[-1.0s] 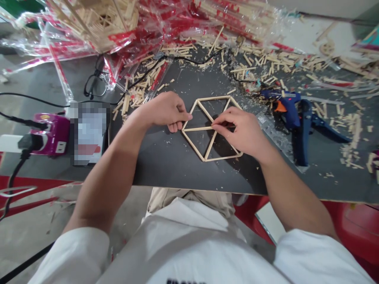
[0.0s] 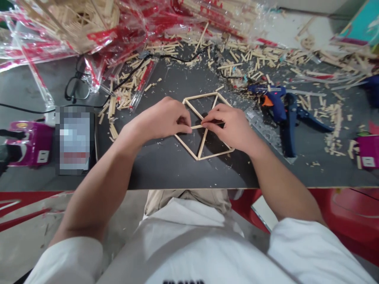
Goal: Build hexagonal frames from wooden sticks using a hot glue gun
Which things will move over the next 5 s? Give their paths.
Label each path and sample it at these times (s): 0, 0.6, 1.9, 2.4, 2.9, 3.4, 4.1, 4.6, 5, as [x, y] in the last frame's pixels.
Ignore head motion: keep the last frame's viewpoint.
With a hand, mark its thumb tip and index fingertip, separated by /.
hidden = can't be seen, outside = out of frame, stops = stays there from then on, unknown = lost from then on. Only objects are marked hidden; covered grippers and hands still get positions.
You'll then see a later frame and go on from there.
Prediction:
hexagonal wooden stick frame: [206, 125] [208, 125] [207, 116] stops
blue hot glue gun with orange trigger: [273, 98] [273, 98] hidden [276, 64] [214, 105] [210, 106] stops
short wooden stick: hidden hidden [176, 81] [180, 82] [186, 87] [187, 87] [187, 88] [185, 87] [183, 84]
left hand: [191, 129]/[187, 129] [190, 129]/[185, 132] [174, 95]/[176, 90] [177, 92]/[178, 88] [181, 95]/[180, 90] [183, 96]/[181, 89] [184, 96]/[181, 89] [185, 102]/[182, 91] [182, 93]/[181, 91]
right hand: [204, 123]/[202, 125] [216, 114]/[213, 118] unknown

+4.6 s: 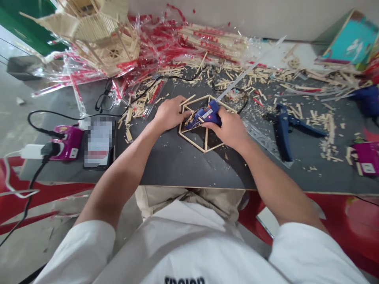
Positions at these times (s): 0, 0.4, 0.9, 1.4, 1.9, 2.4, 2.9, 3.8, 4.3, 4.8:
left hand: [189, 113]/[186, 104] [186, 105]/[185, 104] stops
right hand: [200, 123]/[211, 117] [200, 122]/[211, 113] [200, 123]/[210, 113] [200, 122]/[211, 111] [200, 123]/[210, 111] [201, 124]/[210, 111] [201, 125]/[210, 110] [203, 121]/[212, 109] [208, 124]/[211, 115] [211, 124]/[210, 118]

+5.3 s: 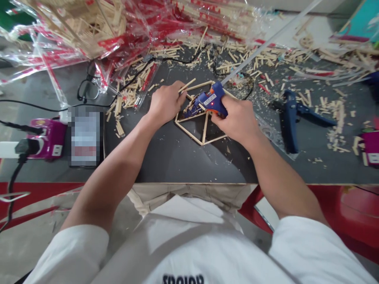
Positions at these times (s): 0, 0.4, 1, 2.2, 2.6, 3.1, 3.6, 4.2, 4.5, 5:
blue hot glue gun with orange trigger: [211, 100] [215, 100] [223, 95] [237, 92] [272, 78] [268, 92] stops
short wooden stick: [188, 84] [187, 85] [187, 85] [187, 85] [188, 82] [199, 108] [192, 117] [191, 117] [191, 117] [196, 116]
left hand: [185, 93]/[184, 90] [186, 92]/[184, 90] [187, 93]/[184, 90] [188, 92]/[185, 91] [182, 88]/[183, 89] [193, 112]/[191, 115] [193, 106]/[187, 112] [189, 104]/[185, 109] [191, 108]/[186, 111] [192, 120]/[188, 118]
right hand: [215, 113]/[213, 104] [217, 111]/[217, 102] [230, 108]/[228, 104] [239, 100]/[242, 100] [258, 95]/[273, 95] [210, 107]/[207, 105] [203, 111]/[200, 114] [201, 111]/[200, 115] [200, 114]/[200, 116] [207, 107]/[202, 108]

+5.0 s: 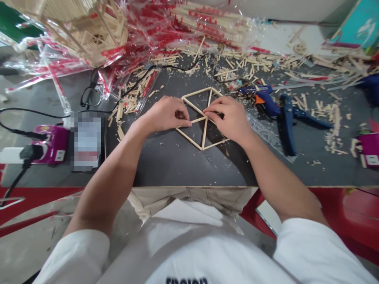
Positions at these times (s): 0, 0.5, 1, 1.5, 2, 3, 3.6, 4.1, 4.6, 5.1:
left hand: [190, 125]/[187, 123] [191, 124]/[186, 123] [189, 125]/[185, 123] [190, 125]/[185, 124] [189, 125]/[185, 124] [201, 121]/[200, 122] [199, 120]/[198, 123] [197, 121]/[197, 122] [196, 122]/[199, 122] [185, 113]/[181, 112]

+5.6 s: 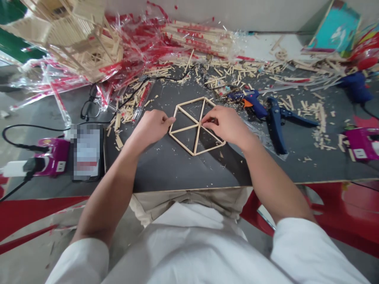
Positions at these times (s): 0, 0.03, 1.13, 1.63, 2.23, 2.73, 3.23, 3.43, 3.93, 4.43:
hexagonal wooden stick frame: [199, 125] [200, 125] [206, 104] [216, 84] [244, 89] [241, 87] [234, 88] [239, 93] [232, 90] [206, 84]
short wooden stick: [185, 129] [185, 129] [192, 119] [200, 108] hidden hidden hidden hidden hidden [190, 97]
left hand: [174, 120]/[165, 131] [174, 120]/[166, 131] [189, 127]/[186, 129] [196, 118]/[193, 117] [194, 120]/[193, 113] [196, 118]/[190, 116] [191, 119]/[191, 115] [192, 121]/[193, 115] [191, 118]/[190, 115] [181, 102]/[178, 108]
right hand: [205, 124]/[201, 125] [205, 124]/[201, 125] [218, 104]/[206, 101] [197, 111]/[193, 113] [210, 104]/[207, 111] [213, 102]/[205, 109] [196, 116]/[198, 112] [199, 111]/[199, 120] [216, 97]/[200, 117] [229, 96]/[216, 96]

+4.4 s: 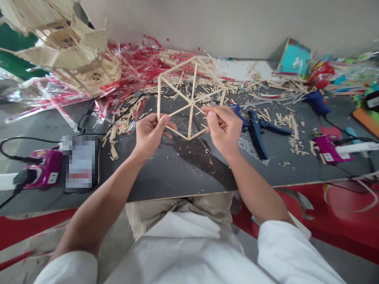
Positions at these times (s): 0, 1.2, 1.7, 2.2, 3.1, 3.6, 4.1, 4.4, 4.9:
hexagonal wooden stick frame: [192, 101] [184, 155] [185, 151] [180, 130] [187, 141] [174, 117] [167, 112] [151, 93] [169, 103]
left hand: [171, 116]/[170, 120] [176, 120]/[170, 138] [171, 115]/[168, 136] [151, 100]/[158, 122] [163, 105]/[166, 127] [132, 93]/[146, 118] [120, 92]/[139, 115] [103, 101]/[130, 111] [126, 93]/[141, 113]
right hand: [210, 111]/[201, 111] [198, 133]/[187, 134] [189, 132]/[186, 124] [220, 98]/[221, 105] [216, 101]/[210, 108] [209, 166]/[184, 142] [214, 111]/[212, 113] [259, 87]/[252, 90] [261, 81]/[266, 78]

